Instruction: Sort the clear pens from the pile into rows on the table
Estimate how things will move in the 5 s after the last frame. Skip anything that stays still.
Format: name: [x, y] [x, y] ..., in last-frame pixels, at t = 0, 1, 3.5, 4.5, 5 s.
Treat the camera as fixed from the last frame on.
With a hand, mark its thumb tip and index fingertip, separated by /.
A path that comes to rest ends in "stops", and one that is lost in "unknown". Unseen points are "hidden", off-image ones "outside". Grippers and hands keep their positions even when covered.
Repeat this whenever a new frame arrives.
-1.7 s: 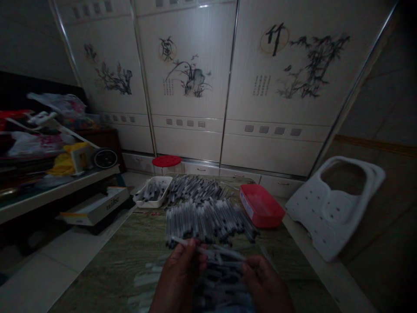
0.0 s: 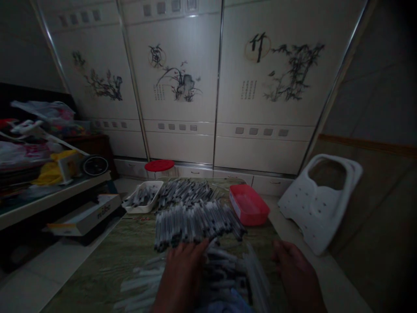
clear pen: hidden hidden [270, 275] [243, 270] hidden
left hand: [201, 262]/[211, 244] [240, 254]/[242, 257] [249, 266]/[245, 277] [231, 247]/[236, 251] [220, 242]/[215, 240]
right hand: [277, 242]/[273, 249] [296, 260]/[290, 267] [272, 269]/[262, 289] [244, 281]/[233, 297] [279, 267]/[269, 287]

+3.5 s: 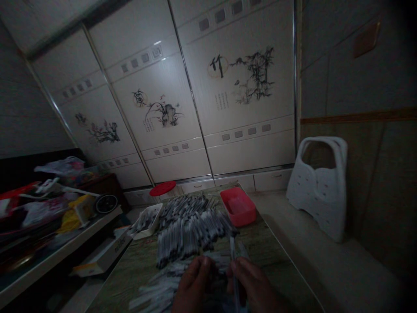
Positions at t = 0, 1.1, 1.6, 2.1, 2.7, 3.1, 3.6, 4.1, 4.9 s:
clear pen: [233, 265] [214, 266] hidden hidden hidden hidden hidden hidden hidden
left hand: [211, 261]/[214, 271] [205, 249]/[208, 251] [195, 247]/[196, 246] [203, 247]/[205, 246] [195, 251]/[200, 250] [195, 250]/[199, 251] [205, 253]/[207, 254] [206, 255]/[208, 265] [205, 258]/[206, 271]
right hand: [232, 260]/[229, 279] [213, 274]/[207, 291] [238, 257]/[235, 276] [236, 259]/[229, 273] [231, 260]/[226, 282] [227, 262]/[225, 288] [226, 263]/[226, 285] [226, 264]/[224, 289] unknown

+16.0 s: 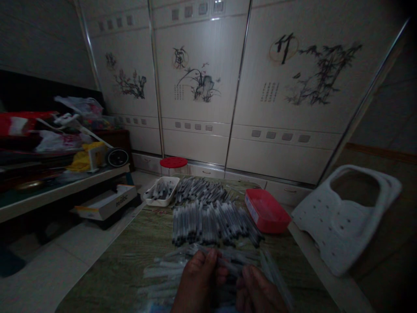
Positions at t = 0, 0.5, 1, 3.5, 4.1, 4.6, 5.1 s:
left hand: [216, 249]/[219, 258] [215, 249]/[218, 258] [216, 250]/[219, 259] [227, 257]/[228, 254] [199, 237]/[202, 240] [171, 233]/[177, 237] [156, 228]/[163, 232]
right hand: [243, 264]/[238, 287] [238, 268]/[238, 288] [245, 261]/[238, 285] [258, 270]/[258, 281] [275, 270]/[272, 276] [268, 264]/[266, 270] [230, 240]/[232, 246]

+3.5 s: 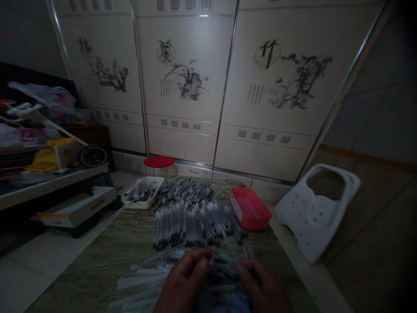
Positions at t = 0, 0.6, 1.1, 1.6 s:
left hand: [206, 260]/[209, 256] [178, 241]/[183, 244] [148, 238]/[155, 242] [130, 235]/[140, 238]
right hand: [239, 269]/[238, 281] [255, 268]/[253, 274] [248, 262]/[247, 268] [212, 241]/[215, 246]

